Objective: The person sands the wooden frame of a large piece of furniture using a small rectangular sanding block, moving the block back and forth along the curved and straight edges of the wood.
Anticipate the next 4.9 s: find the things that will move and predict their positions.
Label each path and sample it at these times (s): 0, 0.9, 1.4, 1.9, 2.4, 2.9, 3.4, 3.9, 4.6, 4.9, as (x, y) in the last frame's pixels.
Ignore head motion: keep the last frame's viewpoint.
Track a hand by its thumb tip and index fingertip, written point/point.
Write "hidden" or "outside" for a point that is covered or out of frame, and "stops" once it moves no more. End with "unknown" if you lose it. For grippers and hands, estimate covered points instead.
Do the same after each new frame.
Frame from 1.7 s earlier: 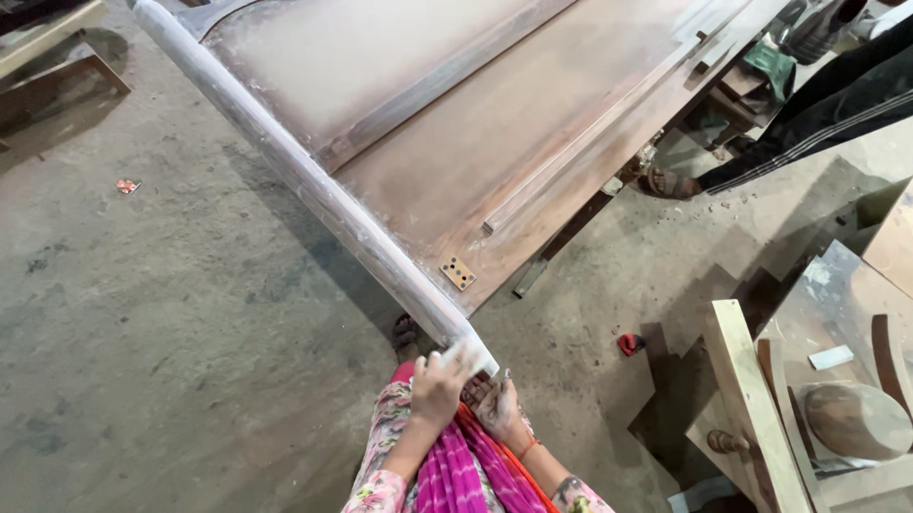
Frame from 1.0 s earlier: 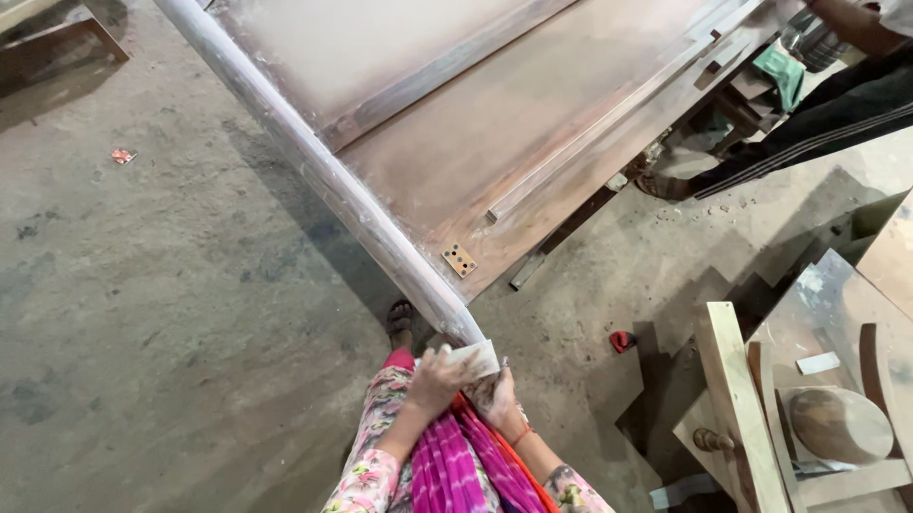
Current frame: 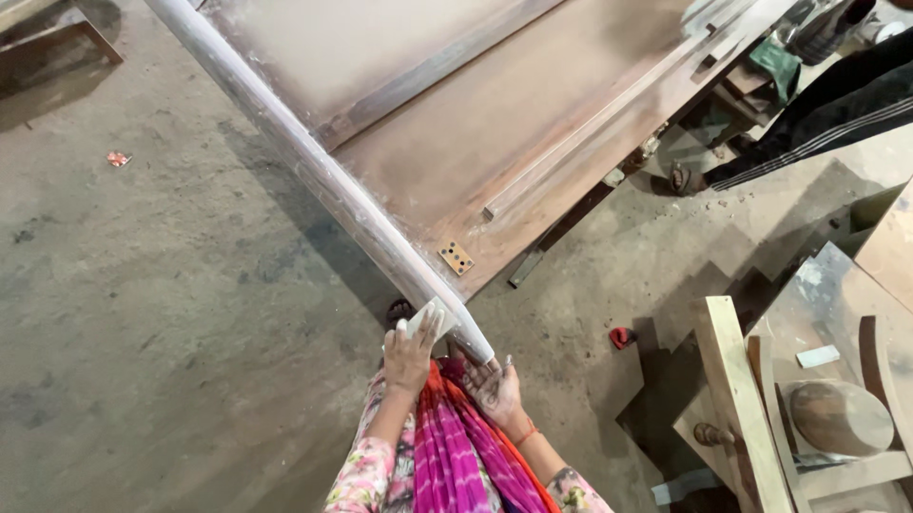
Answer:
small white rectangular sanding block: (431, 321) (465, 343) (481, 351) (468, 333) (478, 340) (461, 316) (465, 313) (454, 323) (468, 340) (495, 361)
left hand: (419, 345)/(436, 316) (455, 361)/(472, 341) (466, 373)/(490, 358) (455, 360)/(485, 335) (479, 357)/(492, 337) (487, 330)/(483, 325) (488, 331)/(485, 323) (487, 334)/(485, 328) (497, 353)/(497, 344) (486, 371)/(499, 347)

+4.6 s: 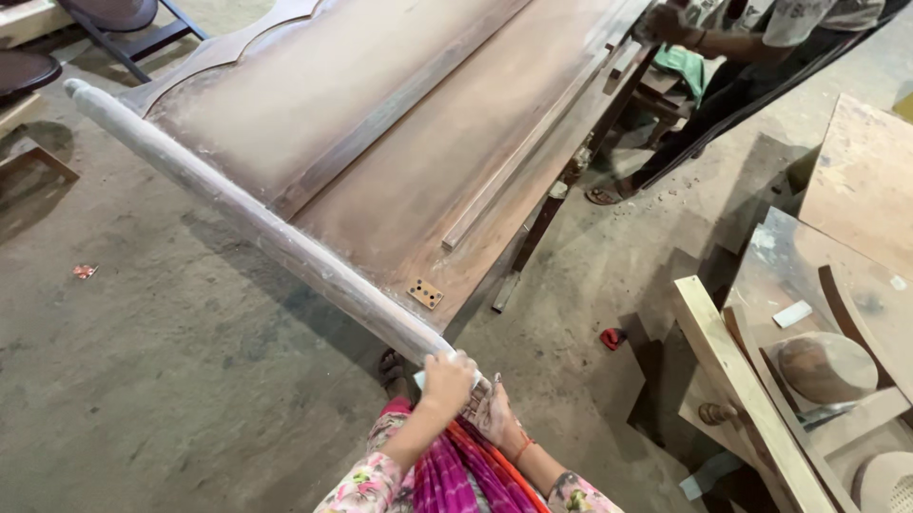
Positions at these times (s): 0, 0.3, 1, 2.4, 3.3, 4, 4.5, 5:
small white rectangular sanding block: (437, 372) (466, 386) (433, 375) (379, 379) (422, 341) (430, 354) (403, 347) (425, 369)
left hand: (467, 378)/(466, 369) (459, 398)/(468, 372) (423, 401)/(443, 375) (388, 405)/(386, 372) (429, 362)/(440, 338) (422, 379)/(439, 351) (404, 369)/(414, 334) (433, 384)/(435, 363)
right hand: (498, 371)/(463, 370) (498, 376)/(462, 376) (492, 366)/(465, 359) (434, 360)/(447, 348) (482, 372)/(462, 373) (456, 348)/(455, 337) (459, 354)/(457, 342) (454, 344)/(454, 335)

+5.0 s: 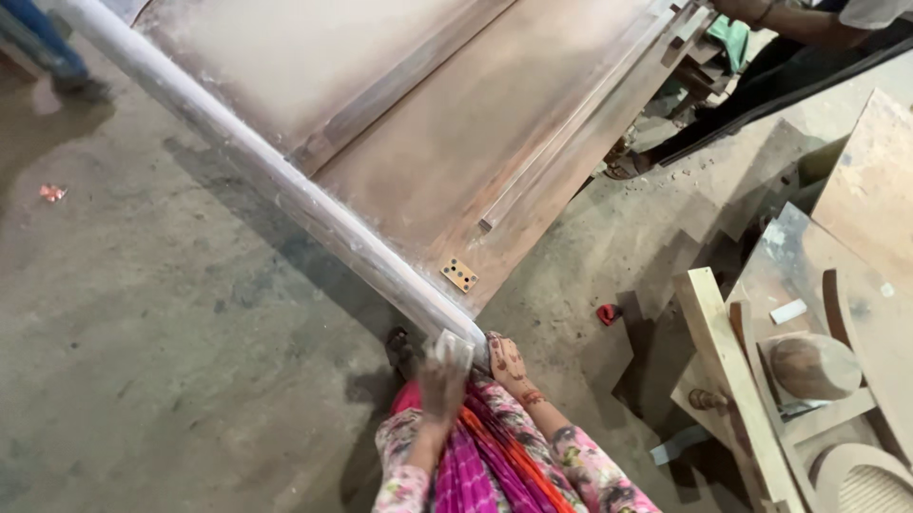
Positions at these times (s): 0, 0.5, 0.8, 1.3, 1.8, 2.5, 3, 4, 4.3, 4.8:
small white rectangular sanding block: (452, 351) (489, 367) (438, 329) (445, 326) (436, 323) (479, 361) (367, 348) (462, 399) (459, 380) (475, 397)
left hand: (458, 366)/(463, 346) (489, 391)/(505, 377) (447, 353)/(447, 330) (459, 353)/(453, 326) (450, 343)/(446, 320) (472, 377)/(497, 368) (405, 355)/(408, 336) (465, 367)/(473, 364) (459, 375)/(468, 368) (477, 378)/(487, 373)
right hand: (488, 330)/(485, 319) (522, 316)/(477, 326) (510, 324)/(494, 328) (531, 327)/(496, 326) (533, 332)/(498, 325) (534, 345)/(505, 344) (489, 372)/(499, 344) (488, 346)/(477, 354) (487, 318)/(486, 337) (489, 345)/(468, 354)

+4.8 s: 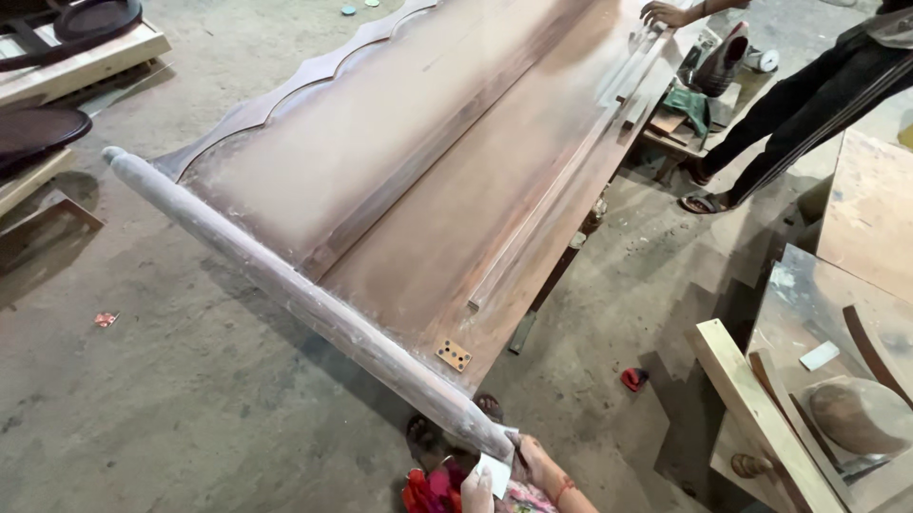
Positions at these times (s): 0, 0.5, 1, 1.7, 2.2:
small white rectangular sanding block: (492, 475) (503, 464) (471, 465) (494, 469) (480, 457)
left hand: (492, 454)/(501, 448) (494, 453)/(503, 447) (493, 447)/(503, 443) (476, 443)/(485, 440) (479, 438)/(488, 436)
right hand: (491, 415)/(473, 427) (512, 411)/(514, 407) (493, 424)/(478, 427) (493, 406)/(492, 408) (494, 408)/(481, 409)

